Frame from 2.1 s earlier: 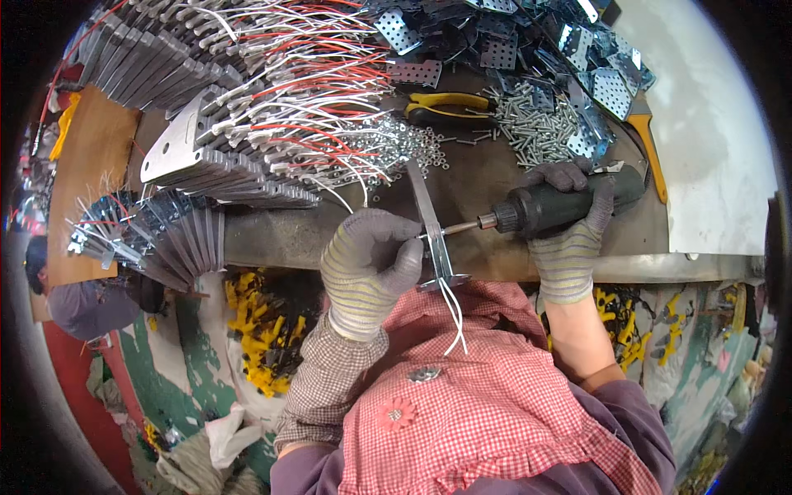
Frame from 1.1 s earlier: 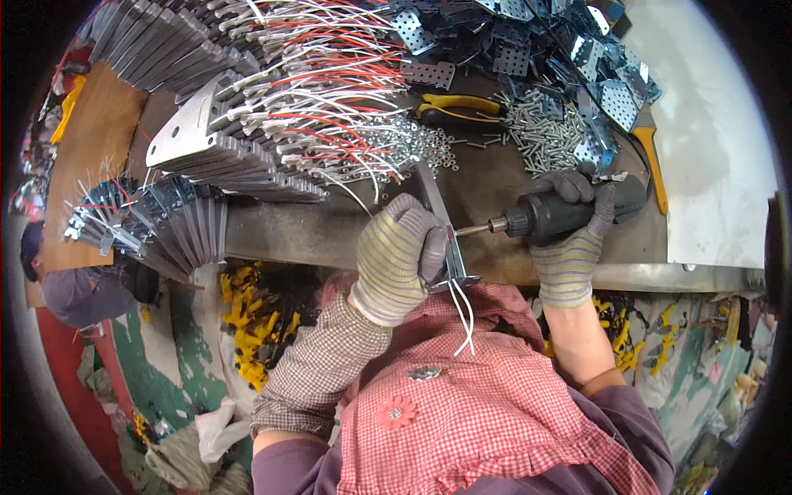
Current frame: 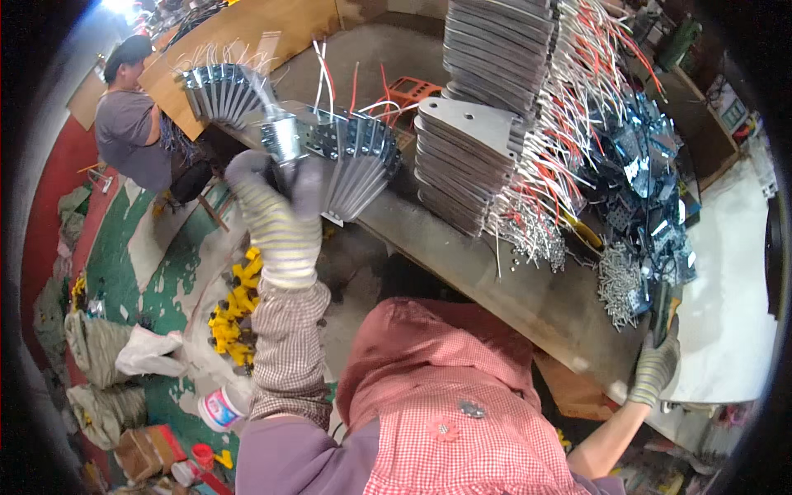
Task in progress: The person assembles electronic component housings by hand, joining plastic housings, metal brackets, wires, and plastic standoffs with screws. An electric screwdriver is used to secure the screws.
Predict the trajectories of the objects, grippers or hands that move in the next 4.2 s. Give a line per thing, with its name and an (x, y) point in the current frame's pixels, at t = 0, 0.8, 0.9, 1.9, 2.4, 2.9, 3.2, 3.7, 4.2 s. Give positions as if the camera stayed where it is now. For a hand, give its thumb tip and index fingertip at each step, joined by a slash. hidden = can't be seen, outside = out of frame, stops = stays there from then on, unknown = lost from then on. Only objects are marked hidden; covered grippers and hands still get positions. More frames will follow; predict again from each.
dark green electric screwdriver: (661, 312) (655, 336) stops
metal plate assembly with bracket and white wires: (283, 142) (292, 139) (271, 124) (199, 98) (218, 104) (218, 104) hidden hidden hidden
stack of wired plate assemblies: (349, 167) (338, 144) (314, 128) (258, 89) (242, 99) (257, 99) stops
left hand: (316, 166)/(274, 162) (285, 155)/(313, 140) (263, 136)/(287, 125) (208, 100)/(230, 102) (243, 126)/(245, 129) (321, 146)/(307, 131) (344, 168)/(323, 149) (352, 170)/(338, 161) (341, 163)/(331, 154)
right hand: (657, 339)/(683, 314) (312, 185)/(339, 147) (291, 166)/(316, 136) (230, 125)/(257, 102) (217, 113)/(229, 90) (275, 271)/(264, 254) (453, 389)/(438, 374) (613, 453)/(613, 442) (703, 414)/(710, 431)

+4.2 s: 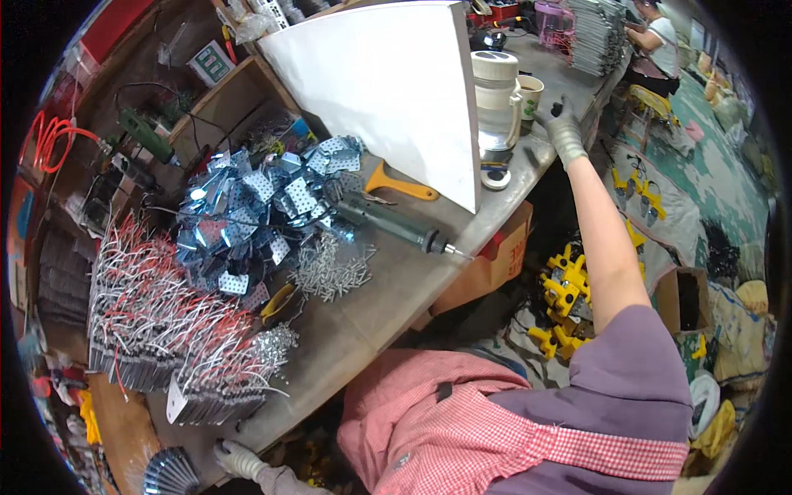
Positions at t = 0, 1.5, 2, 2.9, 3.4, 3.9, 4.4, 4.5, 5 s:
white paper cup with green print: (527, 103) (408, 423) (275, 492) (307, 479) (317, 480) (322, 482) (325, 480) (330, 483) (310, 484)
right hand: (537, 112)/(563, 94) (394, 434)/(343, 370) outside (278, 469)/(295, 466) (284, 452)/(298, 454) (291, 448)/(302, 452) (308, 445)/(314, 450) (311, 444)/(316, 449) (275, 488)/(282, 466)

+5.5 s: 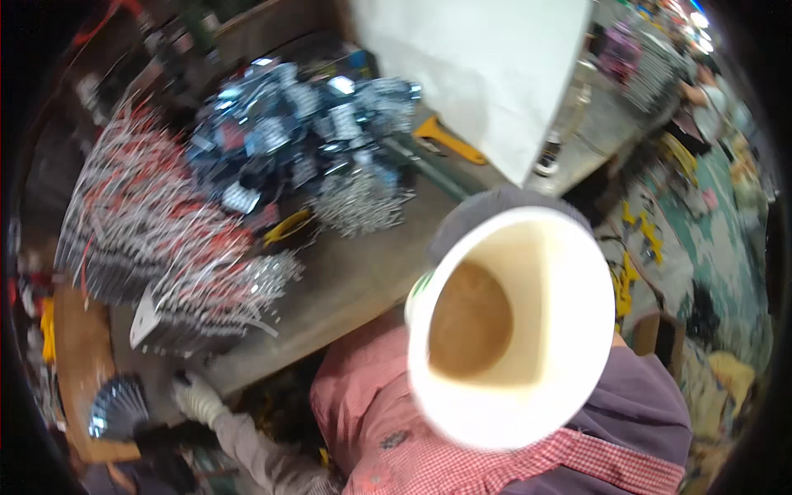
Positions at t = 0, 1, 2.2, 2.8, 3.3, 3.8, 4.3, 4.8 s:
triangular metal plate with white wires: (145, 318) (145, 318) (281, 341) (286, 343) (303, 344) (303, 350) stops
perforated blue metal bracket: hidden hidden hidden (292, 187) (290, 312) (289, 319) (282, 317) (279, 320)
left hand: (189, 373)/(179, 378) (174, 367)/(158, 368) (264, 340)/(286, 313) (270, 343)/(287, 315) (286, 347)/(311, 315) (274, 335)/(311, 326) (264, 336)/(302, 319) (267, 338)/(298, 324)
right hand: (448, 328)/(466, 206) (614, 118)/(624, 110) (291, 168)/(290, 156) (303, 188)/(288, 183) (304, 290)/(300, 286) (342, 237)/(325, 224) (308, 244)/(287, 235) (305, 311)/(290, 288)

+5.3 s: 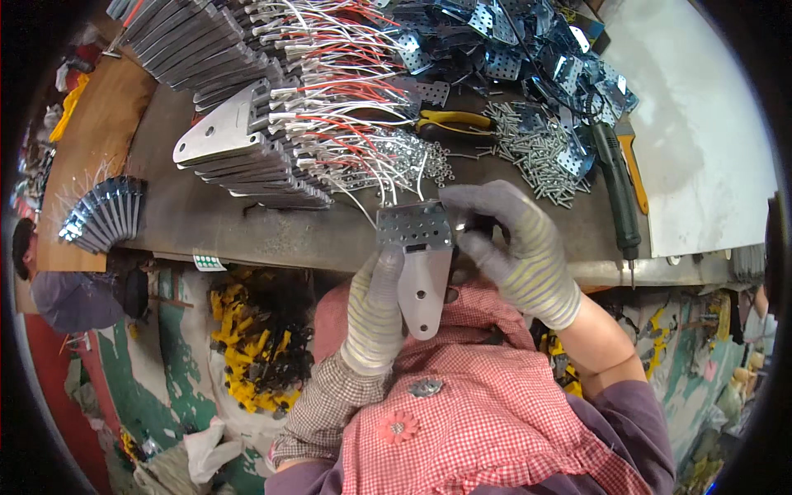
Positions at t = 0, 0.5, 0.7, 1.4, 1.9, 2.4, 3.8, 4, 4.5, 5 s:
dark green electric screwdriver: (616, 186) (616, 186) (616, 186) (616, 186) (616, 186) (616, 186) (616, 186) (616, 186) (615, 176) (583, 210)
triangular metal plate with white wires: (422, 282) (449, 290) (461, 277) (484, 263) (524, 229) (626, 212) (469, 250) (463, 244) (464, 255) (464, 259)
perforated blue metal bracket: (413, 225) (432, 232) (448, 217) (479, 200) (510, 171) (642, 181) (451, 211) (459, 217) stops
small silver screw: hidden hidden hidden (473, 227) (503, 203) hidden hidden hidden hidden hidden
left hand: (397, 250)/(423, 239) (435, 271)/(442, 242) (455, 264)/(457, 226) (477, 264)/(476, 220) (540, 250)/(517, 188) (581, 154)/(579, 134) (446, 244)/(418, 185) (477, 255)/(445, 188) (465, 247)/(446, 191) (467, 246)/(444, 188)
right hand: (465, 238)/(455, 202) (441, 266)/(438, 242) (457, 268)/(448, 239) (483, 236)/(485, 216) (499, 253)/(515, 185) (625, 230)/(650, 193) (468, 298)/(458, 206) (448, 308)/(474, 214) (619, 210)/(637, 169) (616, 194)/(603, 176)

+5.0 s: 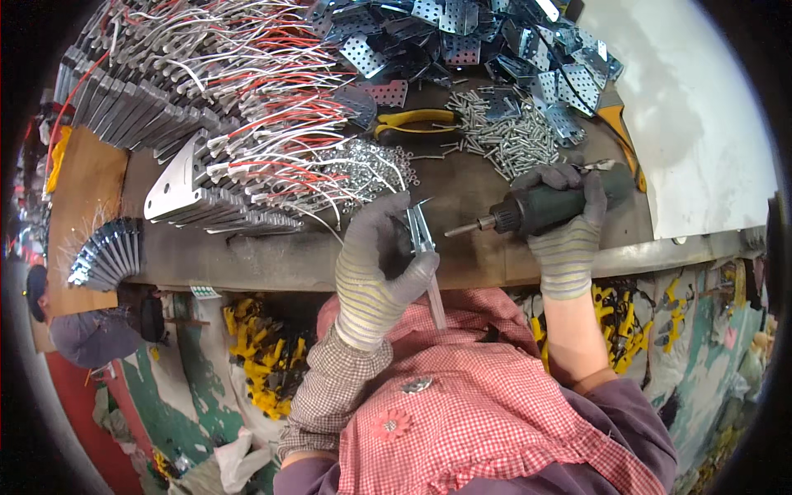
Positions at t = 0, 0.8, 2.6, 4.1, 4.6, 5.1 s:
dark green electric screwdriver: (563, 202) (548, 208) (544, 209) (547, 213) (549, 211) (553, 209)
triangular metal plate with white wires: (429, 272) (429, 267) (425, 270) (409, 240) (425, 236) (430, 232)
perforated blue metal bracket: (420, 228) (420, 227) (416, 228) (419, 277) (434, 271) (442, 268)
left hand: (432, 258)/(401, 200) (430, 256)/(391, 199) (406, 248)/(400, 242) (415, 307)/(395, 255) (454, 293)/(428, 212) (391, 255)/(376, 218)
right hand: (600, 179)/(584, 159) (593, 191)/(577, 162) (591, 190)/(574, 169) (607, 194)/(574, 161) stops

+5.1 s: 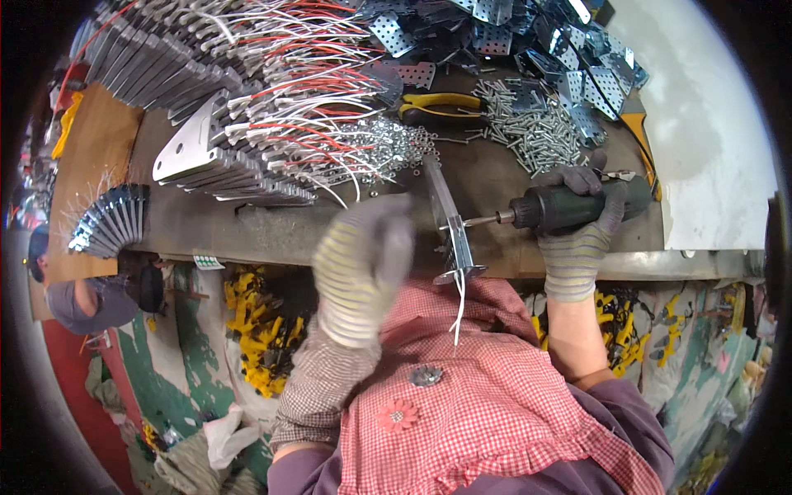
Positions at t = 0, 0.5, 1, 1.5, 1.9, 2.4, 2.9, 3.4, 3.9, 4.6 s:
dark green electric screwdriver: (577, 205) (576, 205) (572, 204) (571, 205) (574, 208) (572, 200) (653, 187) (642, 171) (643, 178) (643, 199)
triangular metal plate with white wires: (448, 217) (445, 217) (445, 218) (447, 216) (446, 215) (445, 220) (179, 256) (203, 237) stops
perforated blue metal bracket: (459, 254) (456, 256) (454, 254) (454, 256) (456, 254) (456, 259) (170, 225) (180, 219) (196, 212) (196, 212)
triangular metal plate with red wires: (187, 146) (187, 146) (187, 146) (187, 146) (187, 146) (187, 146) (187, 146) (187, 146) (329, 258) (455, 299)
left hand: (410, 235)/(398, 195) (374, 196)/(374, 188) (428, 236)/(421, 221) (438, 225)/(432, 225) (449, 226)/(438, 225) (418, 207)/(424, 193) (208, 237)/(201, 215) (167, 180)/(144, 137) (307, 274)/(316, 187) (444, 284)/(469, 251)
right hand: (630, 193)/(604, 159) (631, 195)/(600, 155) (628, 193)/(601, 165) (626, 193)/(602, 174) (623, 193)/(602, 170) (627, 187)/(594, 155) (657, 194)/(653, 163) (638, 184)/(659, 160) (601, 133)/(600, 116) (477, 229)/(473, 210)

